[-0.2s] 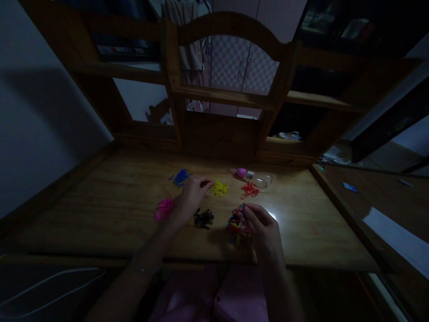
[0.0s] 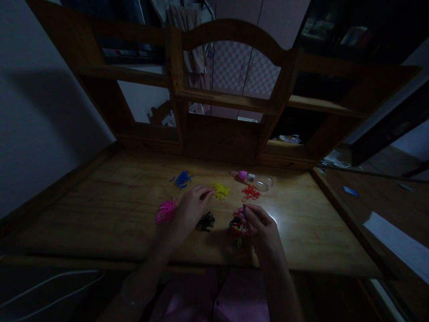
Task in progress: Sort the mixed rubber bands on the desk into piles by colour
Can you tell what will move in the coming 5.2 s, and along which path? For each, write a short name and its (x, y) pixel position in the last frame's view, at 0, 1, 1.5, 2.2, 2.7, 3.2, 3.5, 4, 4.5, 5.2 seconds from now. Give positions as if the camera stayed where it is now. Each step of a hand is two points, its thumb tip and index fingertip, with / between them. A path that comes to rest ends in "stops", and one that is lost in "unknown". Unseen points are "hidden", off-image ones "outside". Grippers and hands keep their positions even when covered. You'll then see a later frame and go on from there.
blue rubber band: (244, 210) (188, 209) (186, 178) hidden hidden hidden hidden hidden hidden hidden
left hand: (215, 192)/(216, 193) (152, 223)/(154, 221) (161, 222)/(162, 220) (182, 181)/(180, 178) (230, 234)/(237, 231) (239, 239)/(245, 244) (239, 237)/(244, 240) (250, 239)/(254, 239) (254, 228)/(254, 229) (247, 216)/(246, 215)
right hand: (245, 210)/(244, 203) (192, 205)/(190, 205) (194, 174)/(191, 174) (287, 227)/(283, 223) (249, 260)/(243, 260) (267, 245)/(261, 246) (261, 241)/(258, 241) (268, 238)/(267, 237) (280, 229)/(278, 227) (267, 222)/(265, 217)

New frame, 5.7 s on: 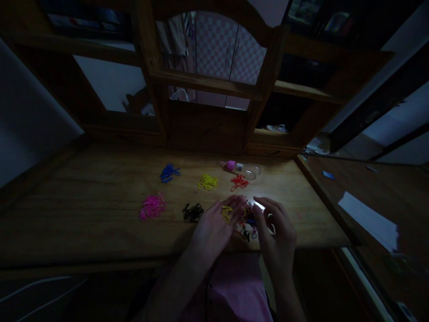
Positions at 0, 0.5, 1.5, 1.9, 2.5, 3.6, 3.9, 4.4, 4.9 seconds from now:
red rubber band: hidden hidden hidden (239, 211) (237, 208) (243, 180) hidden hidden hidden
blue rubber band: hidden hidden hidden hidden (238, 214) (260, 205) (251, 194) (175, 170) hidden
right hand: (258, 211)/(253, 202) (268, 214)/(265, 208) (271, 223)/(268, 218) (249, 218)/(240, 211) (245, 216)/(241, 207) (262, 212)/(262, 206) (253, 198)/(252, 195) (183, 170)/(181, 169) (271, 188)/(266, 187)

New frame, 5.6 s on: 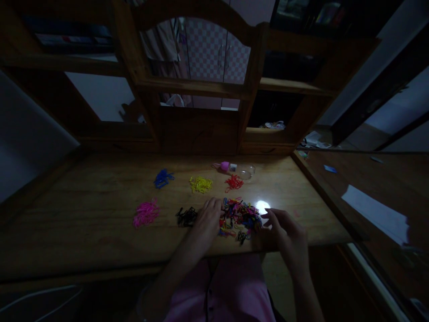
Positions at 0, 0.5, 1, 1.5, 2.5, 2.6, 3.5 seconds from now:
black rubber band: hidden (233, 208) (235, 210) (235, 206) (217, 205) (197, 208) hidden
left hand: (219, 213)/(226, 213) (234, 212)/(232, 207) (235, 213)/(235, 209) (236, 208)/(236, 203) (211, 207)/(212, 203) (197, 210)/(199, 207) (210, 221)/(213, 218)
right hand: (270, 214)/(267, 214) (236, 217)/(235, 206) (242, 212)/(239, 210) (238, 215)/(237, 211) (250, 215)/(249, 213) (250, 214)/(249, 214) (223, 224)/(223, 224)

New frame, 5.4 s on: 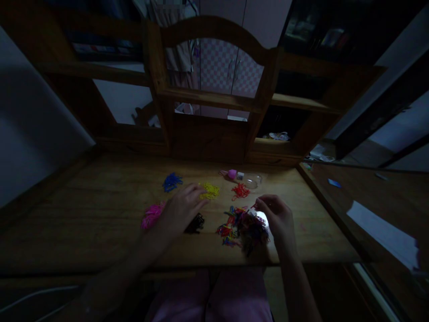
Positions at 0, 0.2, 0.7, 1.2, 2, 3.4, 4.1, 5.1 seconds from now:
red rubber band: (253, 207) (246, 192) hidden hidden hidden hidden hidden hidden
small bunch of red rubber bands: hidden (225, 230) (225, 230) (227, 227) (230, 223) (241, 219) (238, 192) hidden
right hand: (257, 202)/(257, 201) (250, 190)/(252, 192) (276, 210)/(273, 211) (239, 218)/(231, 219) (245, 210)/(241, 211) (274, 210)/(265, 207) (307, 217)/(291, 214) (272, 222)/(266, 218)

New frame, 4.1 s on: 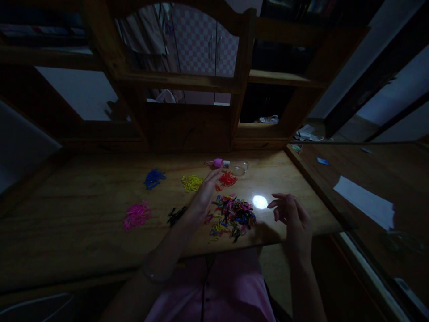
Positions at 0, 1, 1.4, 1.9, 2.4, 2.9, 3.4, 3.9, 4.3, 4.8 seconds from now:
small bunch of pink rubber bands: hidden hidden hidden hidden hidden (235, 202) (235, 201) (229, 199) (235, 200) (231, 194)
left hand: (220, 171)/(227, 172) (237, 196)/(236, 194) (237, 198)/(238, 201) (234, 199)/(238, 200) (237, 200)/(238, 203) (235, 200)/(240, 199) (235, 199)/(237, 199) (230, 198)/(231, 197) (235, 199)/(236, 199) (232, 193)/(233, 191)
right hand: (289, 198)/(275, 197) (258, 206)/(252, 203) (254, 211)/(251, 206) (256, 209)/(255, 211) (252, 206)/(250, 207) (241, 203)/(239, 203) (243, 206)/(240, 203) (248, 209)/(245, 207) (239, 209)/(239, 193) (234, 207)/(244, 192)

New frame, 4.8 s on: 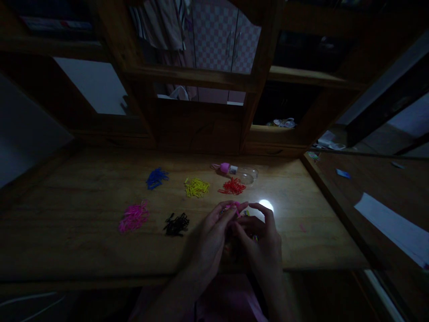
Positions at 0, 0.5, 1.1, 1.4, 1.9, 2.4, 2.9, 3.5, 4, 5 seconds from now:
small bunch of pink rubber bands: (235, 207) (230, 206) (232, 220) (207, 206) (166, 213) (121, 221) hidden hidden hidden hidden
black rubber band: hidden hidden (255, 224) (260, 223) (244, 215) (185, 223) hidden hidden hidden hidden
left hand: (237, 208)/(238, 204) (229, 207)/(230, 204) (235, 221)/(237, 213) (200, 199)/(203, 197) unknown
right hand: (237, 224)/(250, 207) (252, 221)/(252, 216) (260, 223)/(262, 219) (265, 225)/(267, 219) (250, 221)/(254, 216) (192, 235)/(186, 223) (263, 228)/(260, 222) (248, 245)/(245, 240) (264, 231)/(261, 231) (251, 232)/(241, 226)

